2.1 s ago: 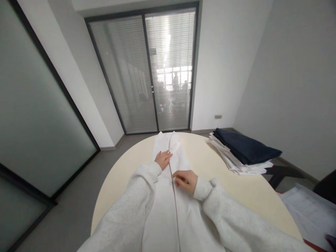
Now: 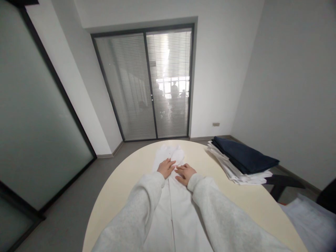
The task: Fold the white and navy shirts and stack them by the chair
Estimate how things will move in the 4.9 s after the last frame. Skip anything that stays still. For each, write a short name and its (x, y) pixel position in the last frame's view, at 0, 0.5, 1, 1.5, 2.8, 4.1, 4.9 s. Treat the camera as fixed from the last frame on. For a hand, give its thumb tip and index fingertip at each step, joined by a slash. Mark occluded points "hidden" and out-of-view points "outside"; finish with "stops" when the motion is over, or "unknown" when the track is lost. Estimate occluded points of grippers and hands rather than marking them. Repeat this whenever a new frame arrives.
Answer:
white shirt: (172, 195) (173, 192) (172, 193) (172, 191) (174, 186) (172, 185) (172, 180)
left hand: (174, 167)/(175, 162) (173, 165)/(171, 168) (172, 165)/(174, 160) (172, 166)/(172, 160) (172, 166)/(172, 159) (162, 161)/(160, 156) (167, 155)/(167, 152)
right hand: (176, 176)/(175, 172) (178, 165)/(179, 157) (182, 164)/(180, 160) (180, 165)/(178, 160) (182, 153)/(183, 146) (174, 160)/(178, 158) (174, 156)/(174, 152)

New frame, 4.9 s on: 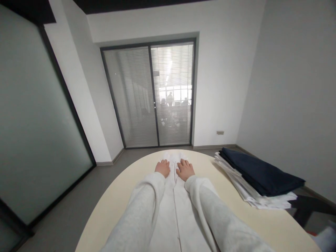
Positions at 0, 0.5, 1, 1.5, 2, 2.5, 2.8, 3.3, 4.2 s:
left hand: (170, 168)/(170, 164) (169, 167)/(167, 161) (170, 168)/(168, 164) (171, 170)/(172, 171) (172, 169)/(174, 169) (175, 176)/(175, 165) stops
right hand: (177, 170)/(178, 164) (177, 170)/(178, 162) (176, 169)/(175, 163) (175, 173)/(175, 172) (174, 175)/(171, 171) (171, 185)/(173, 166) (173, 176)/(177, 166) (179, 168)/(182, 163) (178, 171)/(177, 164)

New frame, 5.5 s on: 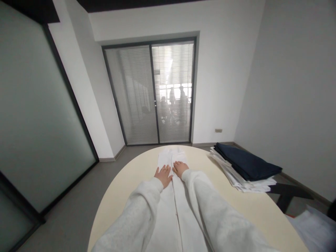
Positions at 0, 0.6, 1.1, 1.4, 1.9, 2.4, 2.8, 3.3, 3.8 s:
white shirt: (173, 195) (174, 196) (174, 194) (174, 194) (174, 191) (175, 193) (175, 188) stops
left hand: (172, 175)/(171, 168) (172, 176)/(171, 168) (171, 176)/(171, 167) (171, 173)/(170, 166) (158, 170)/(154, 168) (160, 179)/(157, 176) (162, 165)/(159, 166) (164, 169)/(163, 170) (161, 166)/(163, 159)

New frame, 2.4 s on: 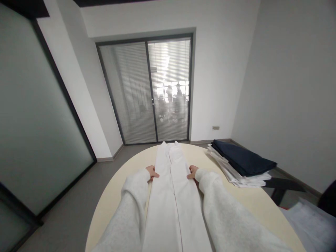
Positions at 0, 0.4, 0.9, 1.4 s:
left hand: (158, 178)/(156, 174) (160, 164)/(158, 165) (162, 168)/(161, 168) (159, 164)/(161, 157)
right hand: (189, 178)/(189, 173) (186, 164)/(187, 162) (187, 165)/(187, 162) (186, 164)/(184, 158)

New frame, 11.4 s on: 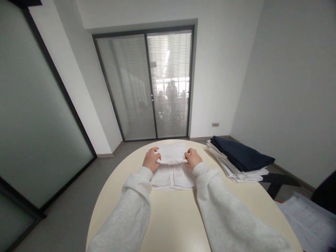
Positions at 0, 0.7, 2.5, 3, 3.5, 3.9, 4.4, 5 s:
white shirt: (173, 165) (171, 168) (175, 174) (175, 176) (172, 171) (173, 173) (174, 176) (178, 184)
left hand: (158, 162)/(161, 160) (163, 172)/(164, 170) (179, 190)/(182, 182) (175, 182)/(178, 178) (173, 180)/(177, 176) (175, 190)/(178, 179) (166, 194)/(170, 181) (175, 207)/(177, 198)
right hand: (186, 163)/(186, 159) (180, 174)/(178, 171) unknown

